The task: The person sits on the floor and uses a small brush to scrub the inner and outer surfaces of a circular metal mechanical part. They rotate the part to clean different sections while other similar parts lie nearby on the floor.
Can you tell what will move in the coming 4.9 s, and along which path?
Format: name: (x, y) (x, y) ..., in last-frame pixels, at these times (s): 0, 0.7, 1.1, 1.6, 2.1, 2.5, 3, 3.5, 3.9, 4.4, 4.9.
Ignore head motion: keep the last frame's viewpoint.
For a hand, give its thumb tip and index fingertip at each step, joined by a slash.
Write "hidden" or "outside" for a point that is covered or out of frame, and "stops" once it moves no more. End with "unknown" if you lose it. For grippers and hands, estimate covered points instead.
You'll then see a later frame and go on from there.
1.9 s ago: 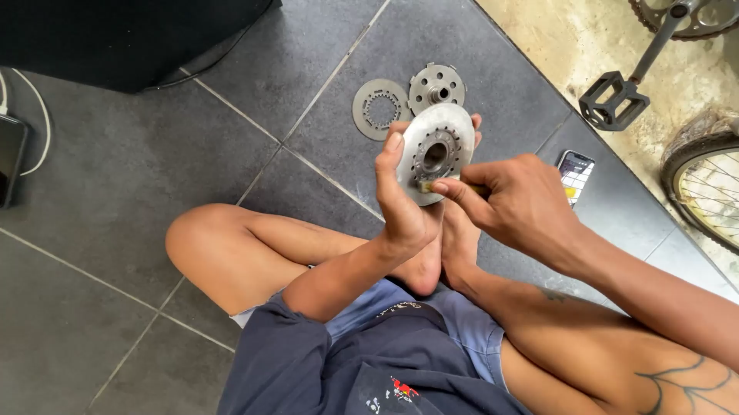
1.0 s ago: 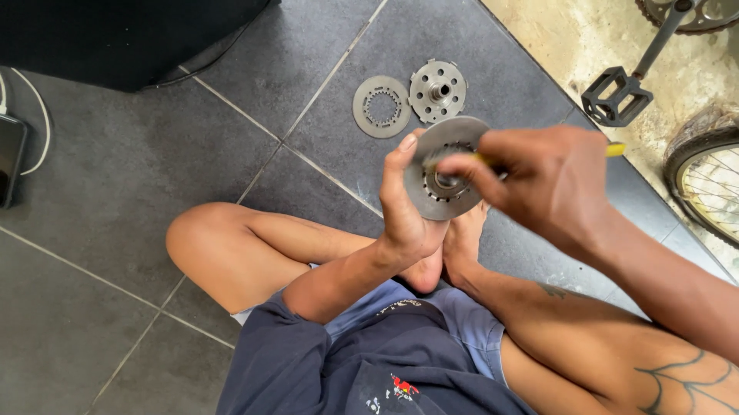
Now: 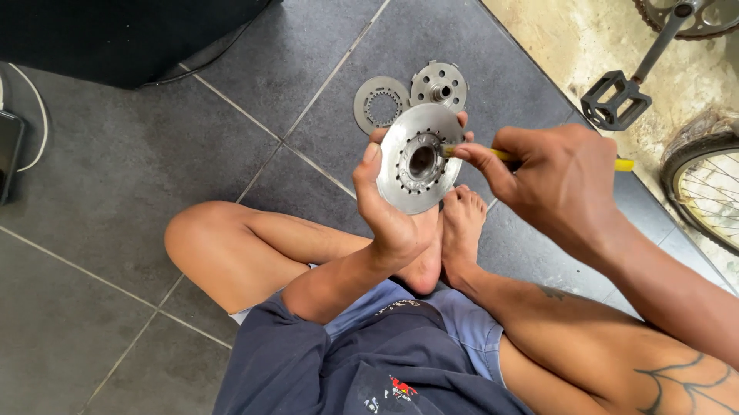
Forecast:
round metal clutch disc with gear hub: (421, 159) (441, 165) (447, 163) (446, 159) (449, 174) (438, 174) (436, 183) (399, 168) (398, 164) (401, 173) (390, 184)
small yellow wire brush: (514, 157) (486, 176) (511, 163) (502, 171) (504, 176) (517, 168) (499, 187) (560, 152) (531, 202) (500, 215) (476, 226)
left hand: (371, 141)/(437, 116) (403, 146)/(436, 147) (417, 134)/(440, 155) (419, 129)/(450, 133) (425, 136)/(424, 168) (409, 132)/(433, 147) (409, 141)/(422, 171) (355, 149)/(407, 120) (344, 151)/(406, 118) (356, 142)/(416, 125) (344, 148)/(405, 127)
right hand: (457, 145)/(515, 175) (436, 176)/(501, 195) (444, 163)/(498, 180) (436, 191)/(497, 189) (429, 201)/(500, 201) (439, 175)/(522, 185) (435, 207)/(507, 208) (515, 154)/(550, 169) (496, 216)/(492, 196) (502, 220)/(443, 203) (482, 235)/(429, 212)

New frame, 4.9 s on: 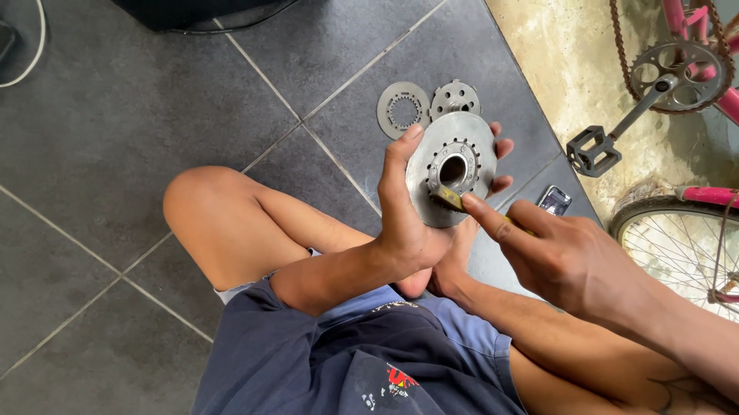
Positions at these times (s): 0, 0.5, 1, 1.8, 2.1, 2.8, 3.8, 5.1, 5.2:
round metal clutch disc with gear hub: (451, 169) (458, 170) (459, 172) (457, 175) (444, 139) (404, 179) (421, 177) stops
small yellow wire brush: (513, 225) (508, 224) (511, 219) (519, 218) (586, 171) (445, 168) (460, 158) (444, 189) (441, 194)
left hand: (416, 127)/(478, 118) (418, 127)/(485, 122) (421, 128)/(479, 126) (422, 131)/(478, 135) (396, 96)/(467, 94) (381, 159)/(391, 177) (409, 169)/(404, 162) (417, 187)/(406, 164) (417, 187)/(406, 165)
right hand: (511, 236)/(473, 205) (520, 258)/(470, 204) (533, 251)/(472, 201) (557, 250)/(474, 201) (566, 191)/(548, 147) (429, 172)/(429, 157) (440, 159)/(444, 144) (440, 191)/(429, 175) (437, 194)/(424, 180)

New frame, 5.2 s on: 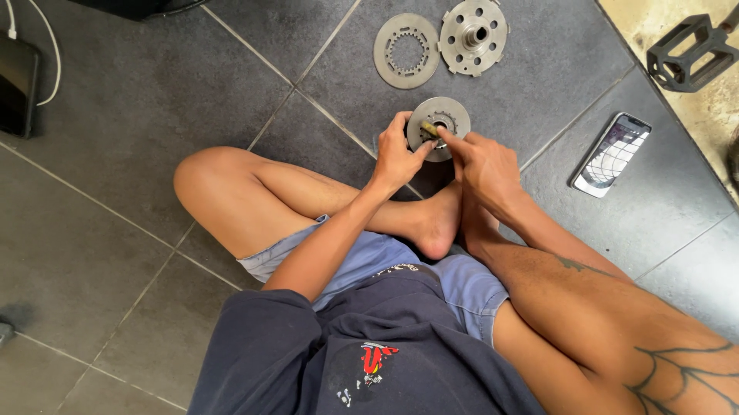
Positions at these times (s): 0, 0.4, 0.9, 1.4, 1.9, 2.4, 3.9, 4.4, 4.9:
round metal clutch disc with gear hub: (439, 128) (439, 129) (439, 128) (438, 129) (425, 128) (430, 127) (426, 127) stops
small yellow wire brush: (460, 148) (462, 145) (460, 151) (470, 145) (512, 128) (487, 132) (473, 111) (476, 128) (468, 122)
left hand: (433, 142)/(419, 119) (432, 140)/(417, 122) (432, 141)/(417, 122) (432, 142)/(416, 123) (419, 137)/(418, 135) (424, 138)/(426, 142) (436, 140)/(422, 119) (431, 138)/(419, 115) (424, 143)/(420, 111)
right hand: (454, 149)/(439, 134) (459, 150)/(444, 133) (455, 152)/(436, 136) (462, 144)/(445, 134) (513, 131)/(508, 103) (482, 131)/(486, 103) (455, 111)/(460, 103) (474, 133)/(458, 115) (470, 131)/(444, 108)

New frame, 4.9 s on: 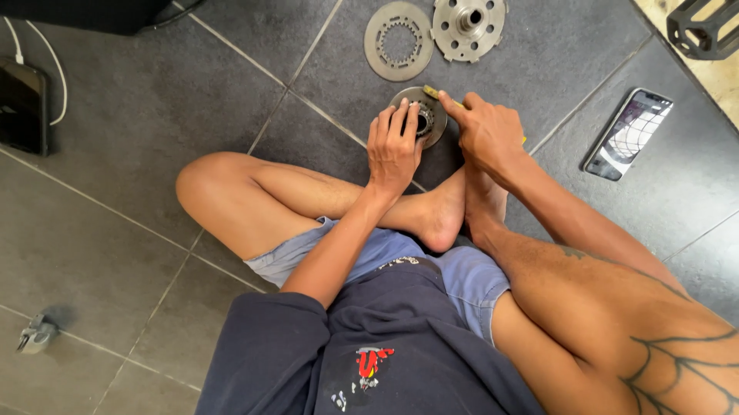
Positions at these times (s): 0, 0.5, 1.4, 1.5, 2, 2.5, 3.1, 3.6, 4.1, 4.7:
small yellow wire brush: (466, 111) (473, 114) (477, 115) (477, 113) (461, 114) (461, 123) (460, 120) (457, 122) (450, 127) (459, 118)
right hand: (469, 120)/(441, 98) (476, 124)/(447, 104) (478, 123)/(449, 106) (479, 120)/(451, 103) (462, 123)/(436, 103) (440, 113)/(437, 121) (436, 111)/(454, 132) (432, 115)/(446, 132) (422, 123)/(437, 136) (432, 109)/(434, 113)

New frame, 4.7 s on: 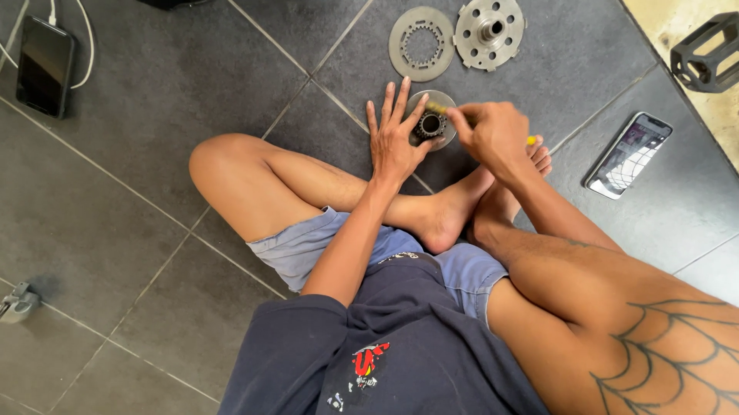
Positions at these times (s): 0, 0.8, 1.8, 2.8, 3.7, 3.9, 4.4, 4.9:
small yellow wire brush: (473, 122) (486, 128) (463, 137) (462, 128) (460, 132) (459, 132) (479, 136) (467, 146)
left hand: (442, 140)/(427, 95) (440, 138)/(428, 95) (445, 133)/(429, 93) (442, 142)/(421, 96) (440, 140)/(422, 112) stops
right hand: (449, 110)/(450, 115) (466, 120)/(468, 130) (441, 130)/(453, 145) (444, 120)/(447, 127) (438, 129)/(453, 144) (435, 130)/(449, 142) (459, 133)/(458, 136) (449, 141)/(448, 142)

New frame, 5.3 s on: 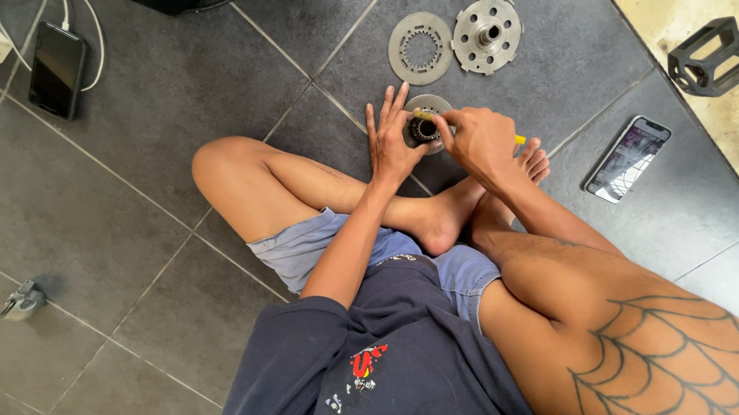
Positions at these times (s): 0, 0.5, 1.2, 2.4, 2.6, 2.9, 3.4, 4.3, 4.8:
small yellow wire brush: (460, 126) (472, 122) (467, 101) (468, 103) (463, 98) (476, 94) (460, 133) (458, 138) (477, 146)
right hand: (438, 119)/(441, 125) (450, 111)/(452, 123) (428, 103)/(455, 109) (429, 100)/(453, 104) (441, 86)/(449, 109) (439, 92)/(471, 104) (437, 120)/(453, 138) (434, 132)/(449, 147) (456, 138)/(467, 152)

